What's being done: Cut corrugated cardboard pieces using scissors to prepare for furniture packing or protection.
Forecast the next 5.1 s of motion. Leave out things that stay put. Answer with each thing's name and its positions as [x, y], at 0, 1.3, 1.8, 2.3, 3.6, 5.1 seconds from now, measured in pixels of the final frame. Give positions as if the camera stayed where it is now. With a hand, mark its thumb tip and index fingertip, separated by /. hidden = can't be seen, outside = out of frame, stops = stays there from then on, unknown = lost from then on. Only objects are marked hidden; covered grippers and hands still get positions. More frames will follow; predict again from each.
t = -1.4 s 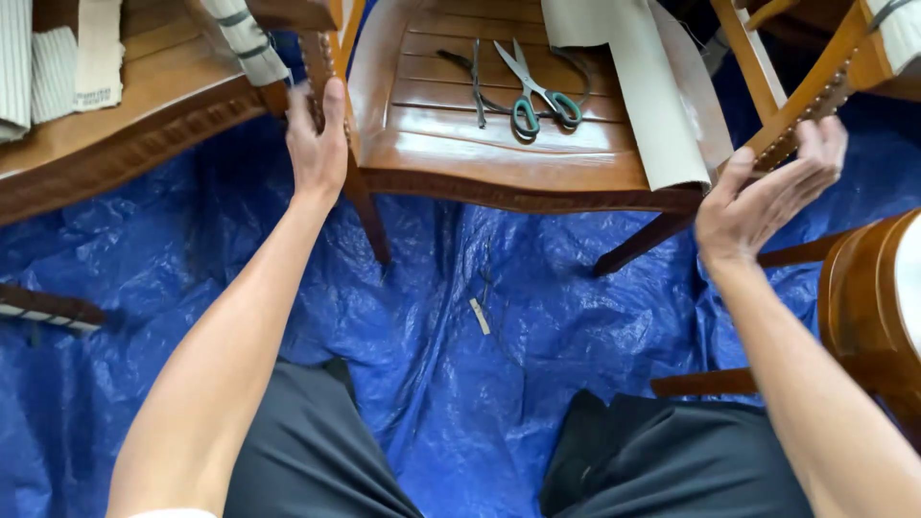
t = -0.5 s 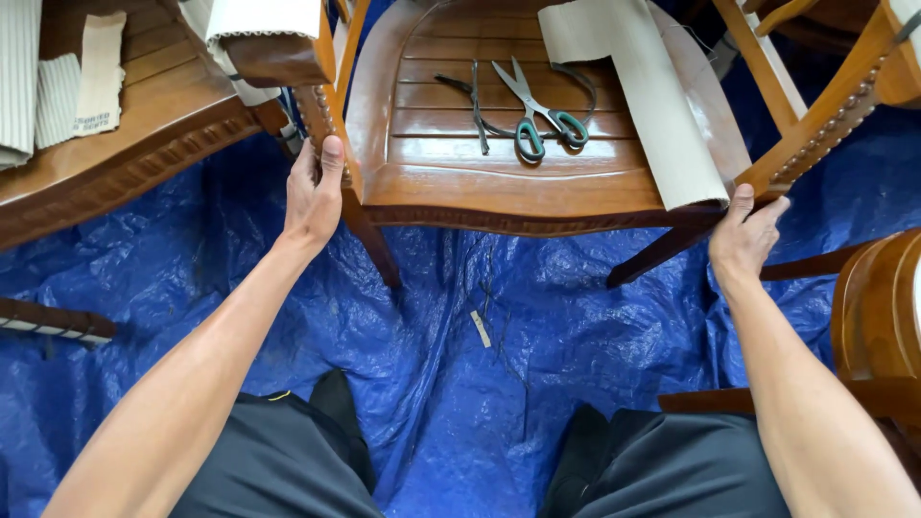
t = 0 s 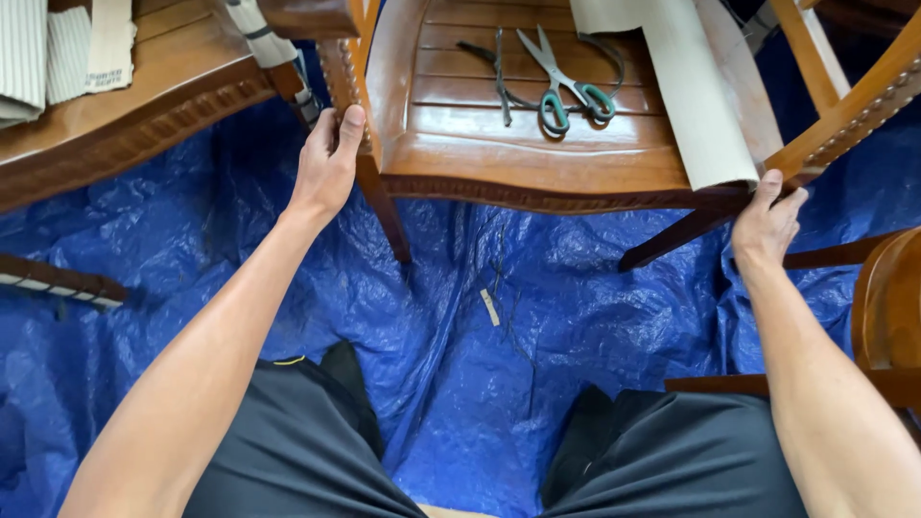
corrugated cardboard sheet: [691, 79] [691, 79] [706, 119] [752, 89] [355, 291] [329, 185]
scissors with teal and black handles: [561, 85] [561, 85] [561, 85] [561, 85] [561, 85] [637, 62]
left hand: [355, 110]/[357, 132] [352, 115]/[350, 102] [350, 118]/[348, 104] [381, 127]/[354, 102] [402, 302]/[403, 265] [342, 215]/[353, 185]
right hand: [773, 172]/[788, 185] [707, 184]/[725, 135] [751, 156]/[744, 133] [875, 136]/[859, 114] [561, 132]/[570, 110] [635, 31]/[656, 45]

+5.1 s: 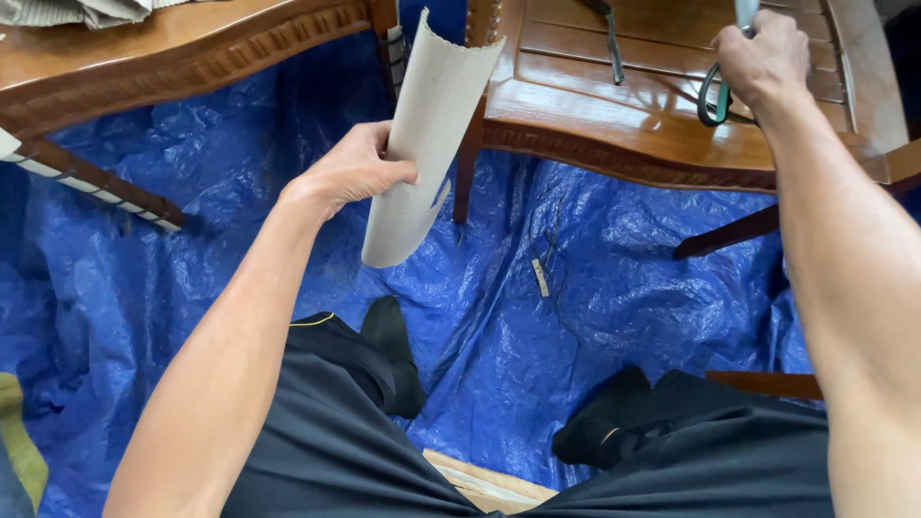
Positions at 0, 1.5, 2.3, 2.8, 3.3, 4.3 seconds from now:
corrugated cardboard sheet: [427, 141] [499, 210] [464, 228] [469, 197] [296, 239] [354, 209]
scissors with teal and black handles: [731, 58] [577, 232] [514, 240] [542, 231] [525, 247] [434, 257]
left hand: [415, 179]/[424, 152] [472, 234]/[489, 219] [437, 218]/[425, 195] [438, 265]/[442, 238] [275, 249]/[293, 237] [371, 217]/[378, 215]
right hand: [726, 27]/[743, 45] [521, 218]/[532, 206] [485, 226]/[492, 225] [506, 200]/[508, 209] [504, 220]/[503, 216] [419, 244]/[426, 236]

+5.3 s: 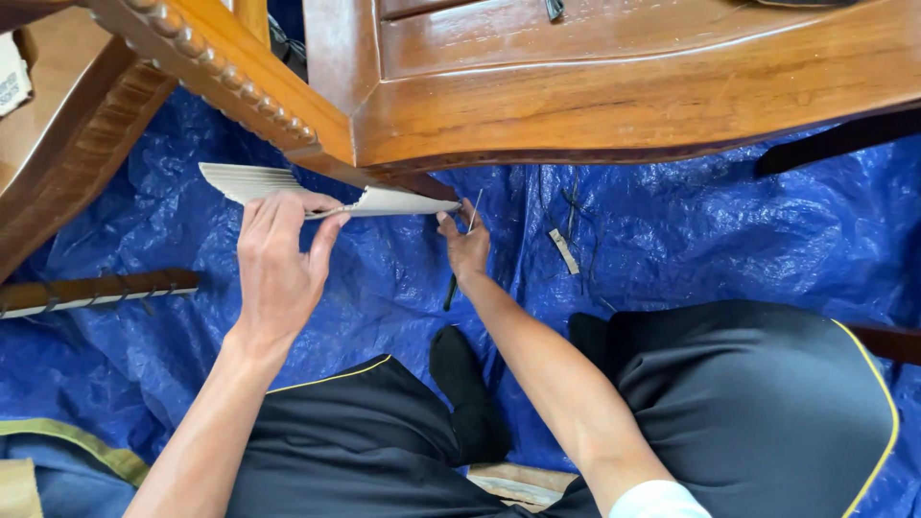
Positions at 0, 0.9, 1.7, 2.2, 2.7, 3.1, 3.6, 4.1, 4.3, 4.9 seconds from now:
corrugated cardboard sheet: [338, 201] [332, 194] [321, 211] [319, 215] [321, 218] [333, 219] [338, 228] stops
scissors with teal and black handles: [469, 235] [481, 259] [506, 306] [518, 309] [493, 317] [484, 254] [472, 235] [473, 227] stops
left hand: [341, 219]/[330, 212] [331, 195]/[309, 189] [315, 187]/[286, 183] [310, 186]/[280, 179] [310, 190]/[282, 184] [316, 198]/[304, 181] [330, 213]/[313, 197] [320, 208]/[316, 195] stops
right hand: [442, 215]/[466, 200] [464, 260]/[490, 241] [508, 335]/[520, 315] [523, 349]/[546, 320] [512, 355]/[539, 325] [498, 306]/[553, 263] [481, 296]/[549, 244] [496, 272]/[541, 227] [500, 273]/[529, 224] [503, 263]/[528, 215]

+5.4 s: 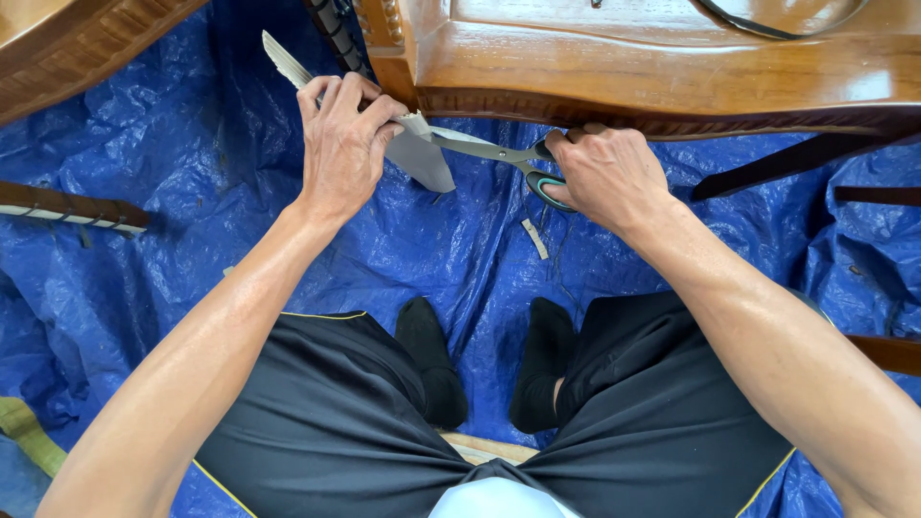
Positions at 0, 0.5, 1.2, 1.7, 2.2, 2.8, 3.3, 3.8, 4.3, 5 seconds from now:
corrugated cardboard sheet: [410, 150] [412, 149] [413, 147] [479, 221] [534, 243] [581, 105] [591, 76] [533, 106] [516, 118] [506, 119]
scissors with teal and black handles: [512, 155] [516, 156] [535, 184] [545, 154] [651, 95] [860, 51] [808, 98] [796, 114] [764, 165] [667, 266]
left hand: [397, 127]/[399, 114] [398, 124]/[402, 111] [398, 123]/[402, 107] [441, 163]/[441, 138] [529, 167]/[510, 103] [549, 137]/[543, 70] [574, 77]/[612, 13] [646, 207]/[619, 188] [608, 129]/[599, 122] [598, 134]/[594, 127]
right hand: [544, 191]/[566, 148] [549, 189]/[572, 148] [536, 223]/[589, 190] [536, 230]/[545, 193] [573, 172]/[585, 144] [765, 76]/[779, 78] [738, 123]/[742, 130] [726, 124]/[729, 134] [738, 171]/[720, 188] [647, 294]/[654, 314]

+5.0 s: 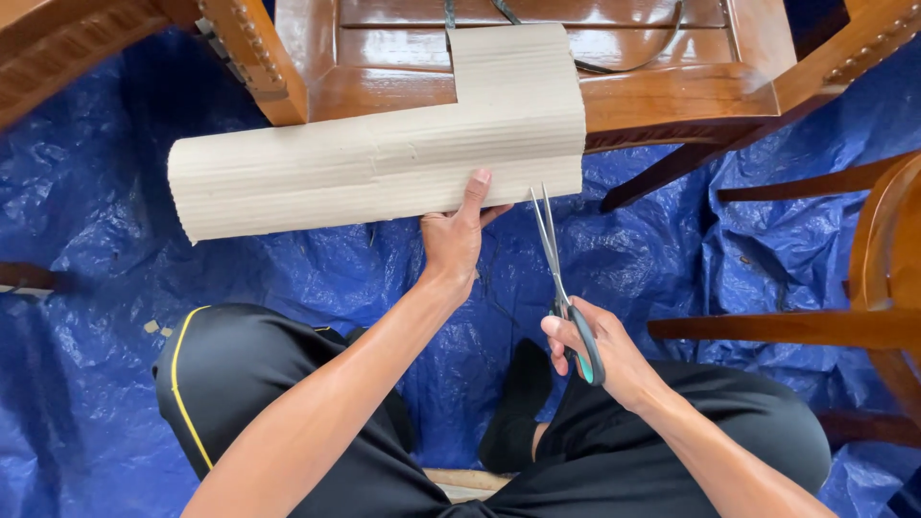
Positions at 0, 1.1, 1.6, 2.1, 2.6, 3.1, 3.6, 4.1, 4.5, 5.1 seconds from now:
scissors with teal and black handles: [560, 291] [539, 253] [531, 249] [530, 247] [530, 247] [533, 244] [537, 240] [538, 235] stops
left hand: [484, 171]/[483, 162] [477, 174]/[480, 168] [473, 179]/[475, 171] [475, 179]/[475, 172] [475, 180]/[473, 171] [476, 181]/[476, 171] [481, 183]/[483, 176] stops
right hand: [545, 320]/[554, 336] [526, 275]/[527, 295] [512, 268]/[520, 289] [510, 266]/[519, 285] [508, 268]/[522, 285] [510, 264]/[523, 283] [513, 260]/[523, 277] [514, 257]/[524, 274] stops

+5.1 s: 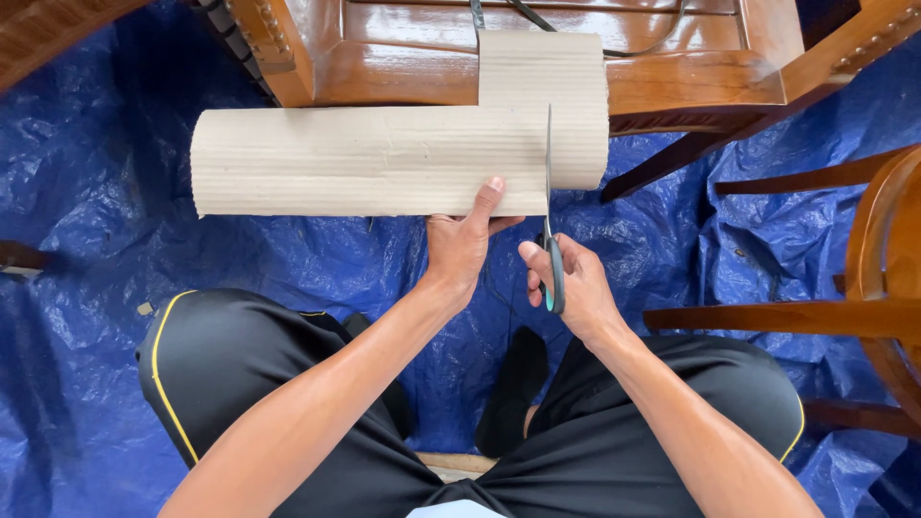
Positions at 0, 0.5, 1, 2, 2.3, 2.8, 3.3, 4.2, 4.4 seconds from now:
corrugated cardboard sheet: [414, 155] [415, 155] [420, 157] [398, 152] [397, 148] [440, 145] [553, 201] [516, 110] [525, 122]
scissors with teal and black handles: [548, 226] [550, 221] [552, 218] [546, 260] [588, 257] [654, 174] [828, 78] [572, 270] [568, 272]
left hand: [500, 178]/[501, 171] [499, 182]/[501, 175] [500, 186]/[502, 179] [486, 174]/[487, 167] [484, 171]/[486, 163] [526, 209]/[528, 189] [417, 114]/[473, 129] [516, 126]/[489, 96] [500, 161]/[454, 91]
right hand: [522, 244]/[534, 264] [524, 240]/[532, 259] [528, 235]/[531, 257] [532, 281]/[530, 293] [543, 294]/[546, 282] [584, 195]/[597, 188] [734, 123]/[745, 106] [548, 300]/[545, 294] [543, 295]/[544, 292]

